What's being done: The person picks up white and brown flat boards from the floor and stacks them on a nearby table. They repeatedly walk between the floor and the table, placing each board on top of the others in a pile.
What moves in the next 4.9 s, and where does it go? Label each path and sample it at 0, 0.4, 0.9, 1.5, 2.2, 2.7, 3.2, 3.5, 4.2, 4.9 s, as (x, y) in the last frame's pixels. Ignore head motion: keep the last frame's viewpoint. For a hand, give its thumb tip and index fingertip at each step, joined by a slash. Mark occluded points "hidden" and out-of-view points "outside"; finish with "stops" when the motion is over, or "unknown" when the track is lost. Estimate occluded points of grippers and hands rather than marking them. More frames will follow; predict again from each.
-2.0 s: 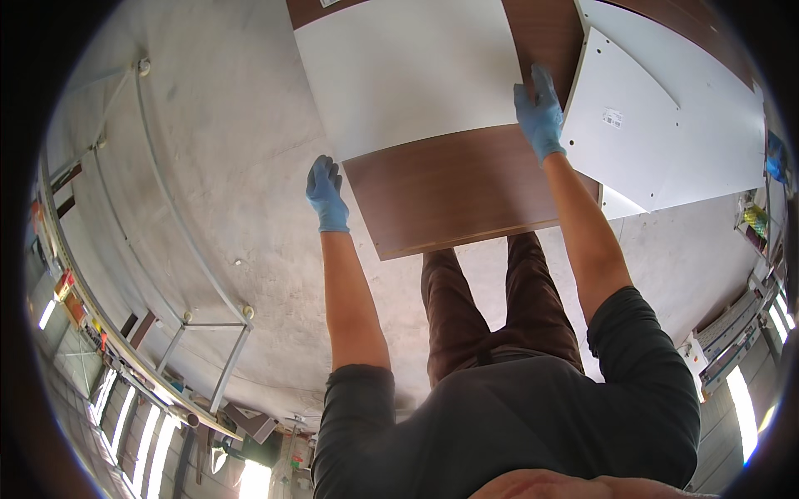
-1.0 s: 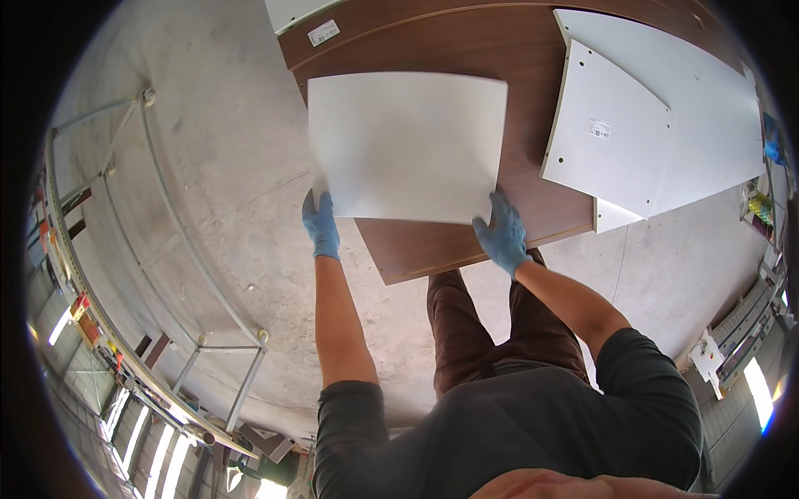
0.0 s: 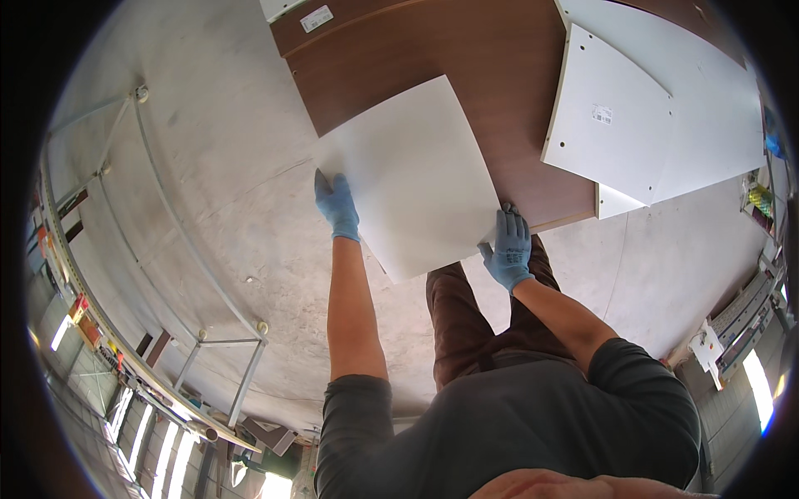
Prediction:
plain white square panel: (407, 178) (420, 177) (421, 180) (425, 179) (437, 179) (492, 202) (492, 202) (492, 202) (492, 202) (442, 193)
white square panel with drilled holes and label: (609, 115) (609, 115) (609, 115) (612, 115) (629, 127) (658, 151) (624, 208) (596, 183) (585, 163) (573, 166)
left hand: (339, 176)/(325, 165) (338, 169)/(326, 159) (339, 167)/(326, 157) (339, 171)/(333, 168) (342, 182)/(335, 178) (393, 186)/(376, 171) (487, 148)/(496, 166) (491, 175)/(489, 202) (392, 203)/(356, 222) (369, 226)/(371, 234)
right hand: (486, 243)/(502, 209) (485, 246)/(501, 214) (485, 245)/(501, 214) (575, 163)/(559, 159) (599, 164)/(588, 154) (656, 209)/(646, 180) (640, 293)/(630, 277) (633, 227)/(618, 227) (653, 192)/(637, 194) (649, 183)/(632, 190)

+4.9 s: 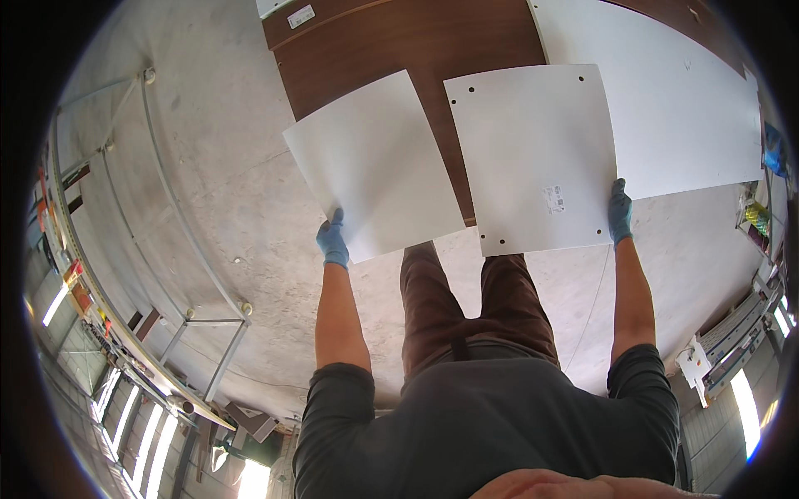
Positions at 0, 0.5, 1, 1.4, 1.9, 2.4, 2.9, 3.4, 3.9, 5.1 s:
plain white square panel: (376, 167) (359, 178) (254, 239) (214, 254) (225, 232) (286, 181) (541, 117) (588, 122) stops
white square panel with drilled holes and label: (537, 157) (526, 154) (484, 148) (404, 162) (381, 157) (412, 142) (412, 142) (412, 142) (387, 155) (365, 165)
left hand: (339, 208)/(341, 216) (313, 218)/(319, 228) (232, 300)/(241, 298) (215, 330)/(225, 322) (221, 306)/(232, 302) (251, 267)/(263, 266) (486, 144)/(485, 149) (555, 136)/(540, 141) (334, 197)/(310, 205) (344, 201)/(339, 198)
right hand: (621, 178)/(605, 186) (615, 175)/(601, 192) (583, 170)/(565, 171) (499, 165)/(497, 189) (467, 171)/(474, 183) (464, 186)/(472, 185) (608, 153)/(603, 162) (633, 153)/(633, 163) (520, 201)/(524, 179) (469, 217)/(479, 211)

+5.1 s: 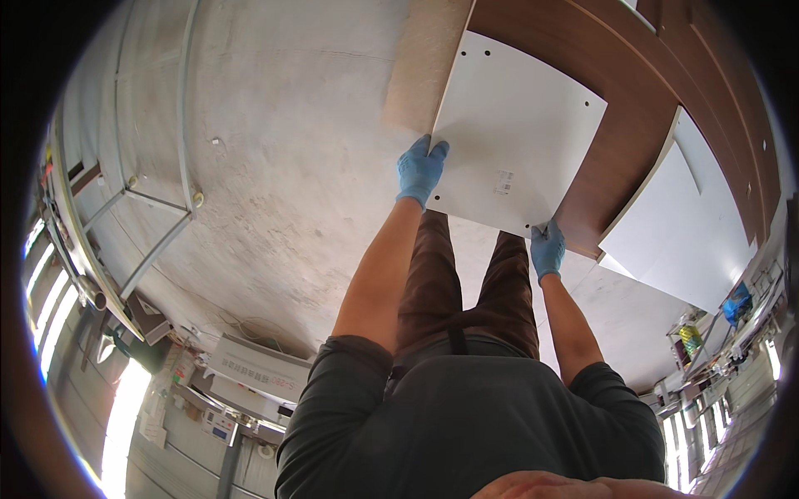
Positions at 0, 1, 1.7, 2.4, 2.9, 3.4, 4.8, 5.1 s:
plain white square panel: (658, 215) (658, 215) (658, 215) (658, 215) (656, 214) (666, 230) (640, 401) (636, 412)
left hand: (442, 145)/(428, 137) (419, 193)/(430, 194) (411, 191)/(423, 195) (610, 207)/(595, 200) (620, 205)/(601, 189) (641, 239)/(631, 228) (596, 425)/(604, 418) (610, 432)/(612, 423)
right hand: (534, 226)/(543, 226) (536, 227)/(543, 225) (531, 227)/(540, 224) (574, 278)/(568, 277) (596, 280)/(592, 274) (629, 276)/(618, 265) (599, 407)/(604, 388) (598, 413)/(606, 397)

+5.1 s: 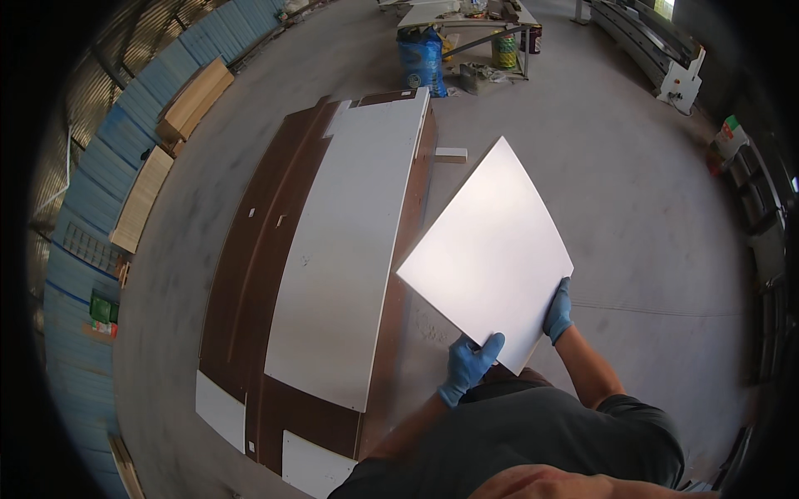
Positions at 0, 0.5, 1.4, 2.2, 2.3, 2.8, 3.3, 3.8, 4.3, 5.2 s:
plain white square panel: (489, 256) (505, 162) (492, 56) (447, 28) (440, 25) (449, 11) (502, 11) (507, 19) (506, 19) (508, 10)
left hand: (501, 339)/(493, 334) (515, 186)/(510, 195) (496, 41)/(495, 46) (441, 13)/(442, 16) (435, 9)/(435, 13) (439, 1)/(440, 4) (487, 4)/(489, 9) (493, 12)/(492, 18) (486, 6)/(485, 9) (394, 26)/(393, 28)
right hand: (566, 275)/(540, 273) (565, 192)/(543, 193) (537, 71)/(529, 82) (470, 25)/(471, 33) (463, 21)/(465, 29) (474, 6)/(477, 12) (520, 7)/(523, 13) (522, 12)/(525, 18) (521, 9)/(528, 13) (417, 25)/(418, 23)

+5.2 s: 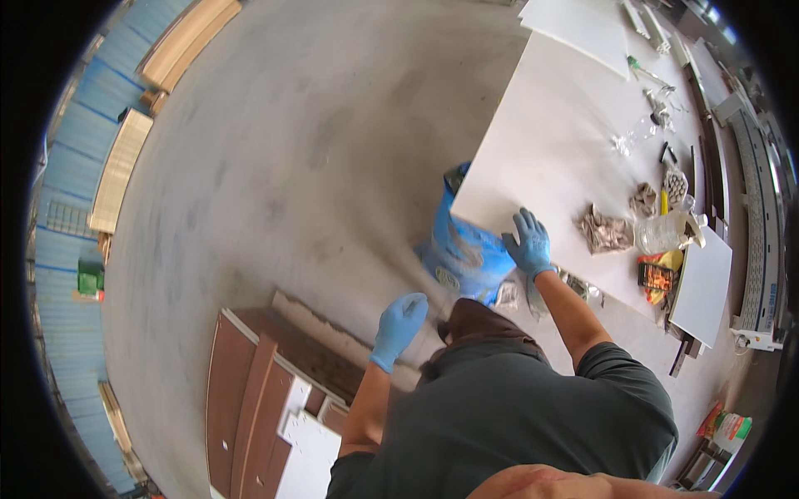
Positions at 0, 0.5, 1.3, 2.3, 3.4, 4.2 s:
left hand: (424, 303)/(422, 296) (321, 227)/(322, 234) (358, 51)/(357, 56) outside outside outside
right hand: (509, 237)/(519, 217) (505, 243)/(519, 217) (437, 69)/(443, 76) (491, 4)/(494, 12) outside outside

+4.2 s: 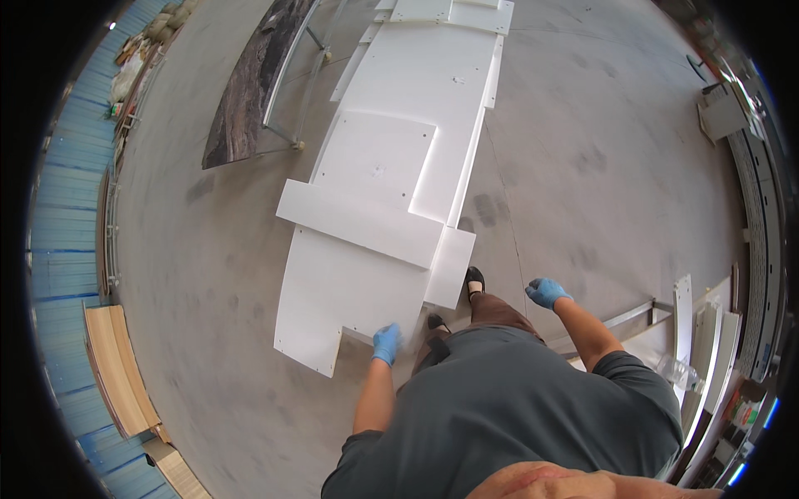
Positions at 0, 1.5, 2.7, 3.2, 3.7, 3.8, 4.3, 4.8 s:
long narrow white board: (358, 222) (358, 222) (358, 222) (358, 222) (358, 222) (358, 222) (358, 222) (371, 232)
left hand: (397, 323)/(398, 325) (467, 296)/(462, 297) (494, 299)/(489, 300) (492, 326)/(484, 322) (432, 325)/(425, 328) (426, 319)/(422, 323) (429, 286)/(413, 273) (425, 266)/(410, 270)
right hand: (526, 290)/(531, 287) (524, 397)/(524, 393) (475, 432)/(472, 426) (474, 431)/(472, 430) (532, 389)/(533, 385) (531, 377)/(533, 372) (514, 350)/(515, 348) (464, 250)/(463, 235)

